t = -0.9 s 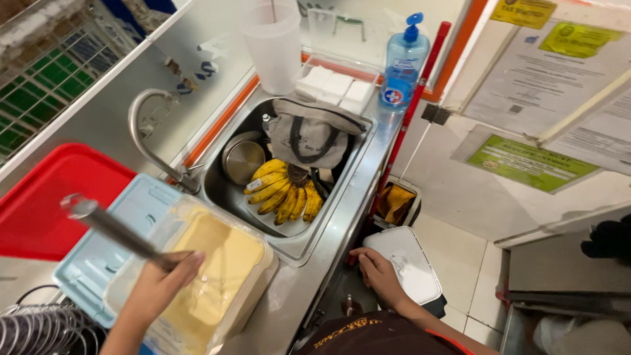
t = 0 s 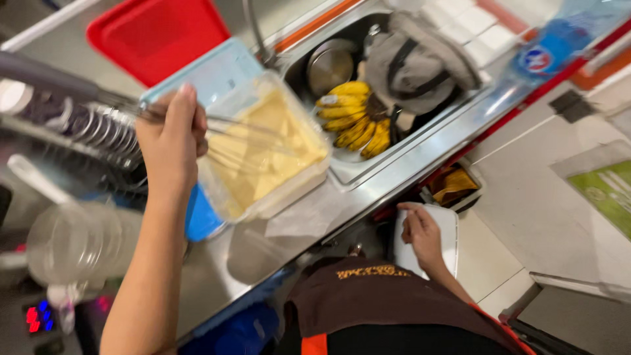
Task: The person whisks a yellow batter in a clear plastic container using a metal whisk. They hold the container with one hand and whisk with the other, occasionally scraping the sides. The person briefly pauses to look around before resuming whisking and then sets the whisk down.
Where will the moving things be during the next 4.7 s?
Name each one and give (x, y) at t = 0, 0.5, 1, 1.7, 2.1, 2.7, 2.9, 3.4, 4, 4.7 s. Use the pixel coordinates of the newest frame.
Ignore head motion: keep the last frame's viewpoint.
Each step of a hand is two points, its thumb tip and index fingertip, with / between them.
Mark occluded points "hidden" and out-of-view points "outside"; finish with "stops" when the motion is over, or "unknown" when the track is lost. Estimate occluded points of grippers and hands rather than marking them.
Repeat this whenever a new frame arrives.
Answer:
metal balloon whisk: (148, 110) (182, 129) (172, 235) (205, 262) (209, 258) (196, 260) (196, 252) (202, 253) (188, 266) (195, 301)
left hand: (183, 93)/(192, 129) (179, 96)/(199, 106) (195, 206)/(202, 178) (219, 250)/(202, 235) (221, 240)/(205, 226) (207, 250)/(193, 237) (208, 256)/(191, 244) (215, 255)/(199, 241) (162, 285)/(164, 269) (179, 328)/(177, 317)
right hand: (410, 211)/(400, 208) (390, 196)/(379, 191) (395, 192)/(384, 186) (357, 229)/(346, 223) (358, 238)/(349, 233) (363, 239)/(353, 234) (363, 238)/(353, 232) (361, 235)/(351, 230) (360, 202)/(350, 198) (356, 187)/(346, 186)

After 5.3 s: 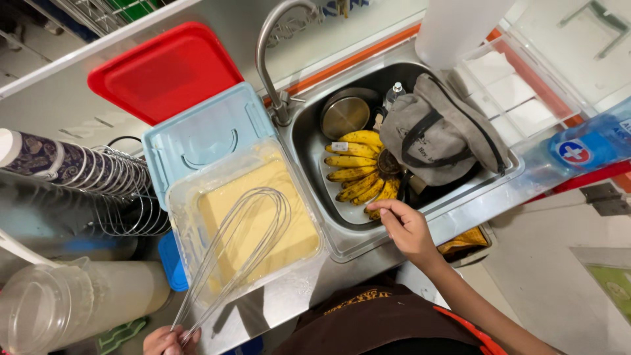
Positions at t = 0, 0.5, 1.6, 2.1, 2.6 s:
metal balloon whisk: (202, 301) (195, 307) outside hidden hidden
left hand: (169, 321)/(178, 313) (169, 306)/(187, 302) outside outside unknown
right hand: (382, 212)/(370, 209) (381, 208)/(370, 204) (422, 223)/(409, 216) (467, 236)/(456, 227) (382, 219)/(376, 198)

